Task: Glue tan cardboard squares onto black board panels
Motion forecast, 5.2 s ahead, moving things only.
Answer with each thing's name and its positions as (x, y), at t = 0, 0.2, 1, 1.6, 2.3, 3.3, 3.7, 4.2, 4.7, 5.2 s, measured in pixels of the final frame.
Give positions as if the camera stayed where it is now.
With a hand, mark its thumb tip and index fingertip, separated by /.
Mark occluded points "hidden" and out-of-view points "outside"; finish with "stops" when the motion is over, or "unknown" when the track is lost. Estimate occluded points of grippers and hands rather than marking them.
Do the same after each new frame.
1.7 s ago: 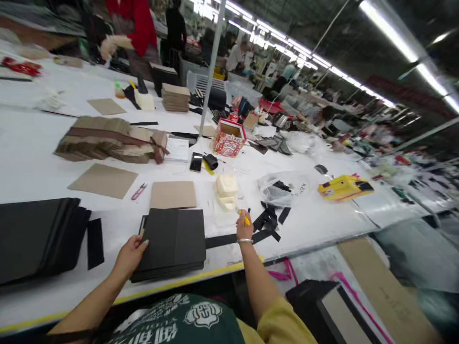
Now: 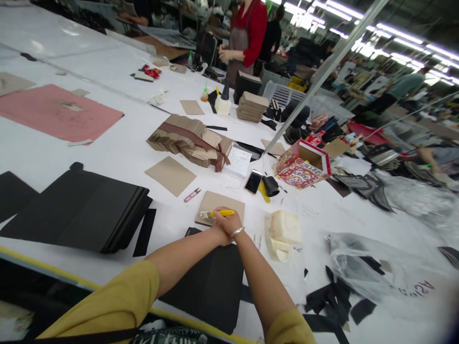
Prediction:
yellow-handled glue brush: (219, 213) (214, 209) (255, 219) (281, 246) hidden (252, 307) (249, 299) (249, 296) (247, 295) (247, 292)
tan cardboard square: (221, 205) (221, 205) (221, 205) (222, 214) (215, 174) (208, 273) (208, 271) stops
right hand: (216, 212)/(214, 212) (211, 209)/(209, 209) (253, 216)/(251, 218) (277, 246)/(270, 238) unknown

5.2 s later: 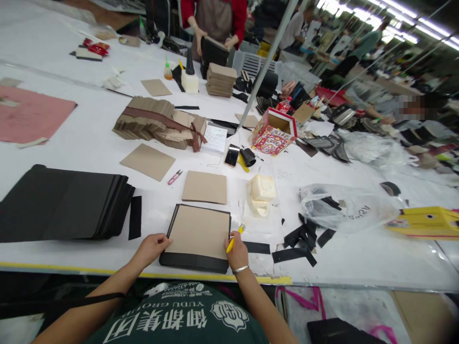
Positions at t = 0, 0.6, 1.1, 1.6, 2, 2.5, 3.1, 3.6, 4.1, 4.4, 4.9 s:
yellow-handled glue brush: (235, 240) (233, 238) (233, 240) (234, 240) (234, 241) (236, 239) (219, 230) (200, 212) (241, 222) (264, 243) (242, 251)
left hand: (173, 240)/(164, 248) (170, 241)/(163, 247) (169, 241)/(163, 248) (171, 241)/(163, 248) (172, 241)/(163, 249) (172, 242)/(161, 248) (200, 243)/(204, 225) (195, 246)/(200, 233) stops
right hand: (228, 239)/(229, 235) (226, 239)/(229, 234) (226, 239)/(229, 234) (228, 239)/(230, 235) (229, 240)/(230, 236) (229, 240)/(234, 234) (214, 231)/(212, 224) (197, 208)/(195, 209) (237, 219)/(235, 220) (258, 239)/(256, 233) (238, 252)/(238, 246)

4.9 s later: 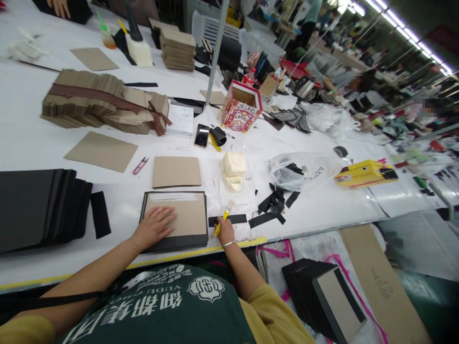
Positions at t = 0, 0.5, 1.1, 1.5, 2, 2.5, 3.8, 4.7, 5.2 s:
yellow-handled glue brush: (221, 224) (220, 219) (225, 212) (196, 210) (206, 198) (204, 195) (189, 199) (207, 204) (211, 208)
black board panel: (18, 208) (18, 208) (18, 208) (18, 208) (18, 208) (18, 208) (18, 208) (18, 208) outside
black fabric strip: (229, 220) (229, 221) (203, 214) (170, 215) (168, 199) (171, 194) (176, 196) stops
left hand: (172, 229)/(177, 216) (172, 229)/(177, 216) (197, 213)/(198, 208) (170, 211)/(166, 217) (149, 199)/(146, 208) (150, 194)/(148, 200) (171, 217)/(172, 199) (124, 229)/(116, 212) outside
right hand: (217, 225)/(217, 220) (221, 224)/(218, 219) (215, 212)/(218, 206) (189, 215)/(190, 207) (197, 198)/(201, 194) (197, 195)/(200, 192) (189, 203)/(186, 198) (198, 205)/(204, 197) (199, 209)/(204, 200)

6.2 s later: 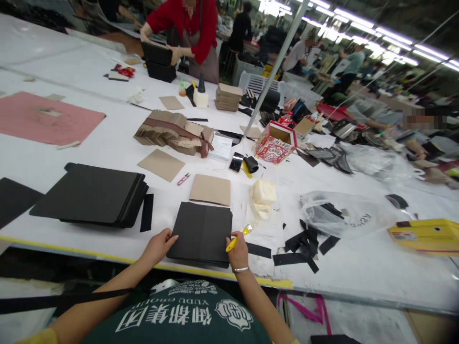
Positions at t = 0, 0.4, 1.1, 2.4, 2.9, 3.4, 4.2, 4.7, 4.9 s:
yellow-handled glue brush: (237, 239) (246, 223) (193, 214) (254, 222) (208, 176) (211, 169) (237, 202) (258, 201) (264, 202)
left hand: (177, 236)/(170, 242) (186, 245)/(192, 236) (198, 269)/(208, 258) (206, 255)/(214, 243) (227, 200)/(225, 197) unknown
right hand: (230, 239)/(232, 234) (246, 220)/(244, 215) (190, 213)/(189, 214) (250, 219)/(247, 219) (204, 176)/(203, 178) (207, 170)/(206, 172) (233, 203)/(232, 201) (255, 200)/(252, 198) (262, 200)/(260, 197)

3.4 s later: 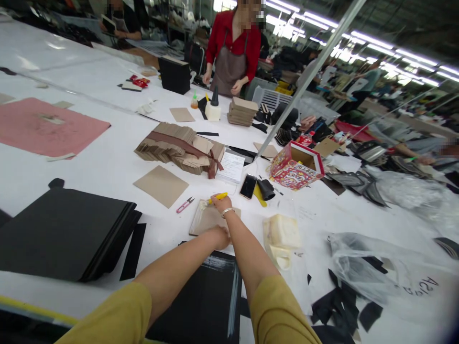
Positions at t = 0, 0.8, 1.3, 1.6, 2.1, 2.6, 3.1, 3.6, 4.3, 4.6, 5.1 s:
yellow-handled glue brush: (217, 198) (249, 249) (282, 261) (291, 266) (295, 271) (256, 261) (262, 332) (249, 314) (246, 308) (245, 310) (245, 301)
tan cardboard square: (213, 219) (213, 219) (213, 219) (213, 219) (219, 215) (219, 212) (208, 293) (202, 289) stops
right hand: (212, 198)/(211, 200) (243, 251)/(242, 245) (278, 259)/(272, 253) (288, 262)/(283, 253) (290, 265)/(284, 257) (247, 251)/(250, 251) (252, 324)/(254, 321) (241, 310)/(240, 308) (240, 305)/(239, 303) (239, 303)/(240, 300) (236, 300)/(238, 298)

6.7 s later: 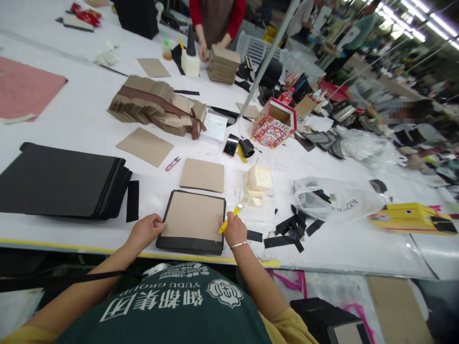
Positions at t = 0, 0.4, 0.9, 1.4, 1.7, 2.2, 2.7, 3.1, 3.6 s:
yellow-handled glue brush: (229, 220) (207, 197) (228, 203) (258, 221) (239, 233) (250, 233) (251, 234) (258, 236) (264, 232)
black fabric strip: (252, 236) (252, 236) (252, 236) (252, 236) (252, 236) (241, 229) (237, 233) (250, 234) (247, 234)
left hand: (165, 222)/(162, 221) (191, 231)/(198, 221) (189, 232)/(196, 221) (191, 232)/(197, 222) (191, 232)/(198, 222) (195, 228)/(201, 218) (230, 225)/(228, 228) (241, 230)/(239, 228) (236, 222)/(233, 220)
right hand: (222, 221)/(228, 217) (205, 192)/(203, 196) (224, 200)/(224, 202) (251, 218)/(249, 211) (234, 238)/(232, 235) (243, 234)/(242, 230) (243, 230)/(245, 228) (248, 234)/(252, 230) (254, 229)/(258, 226)

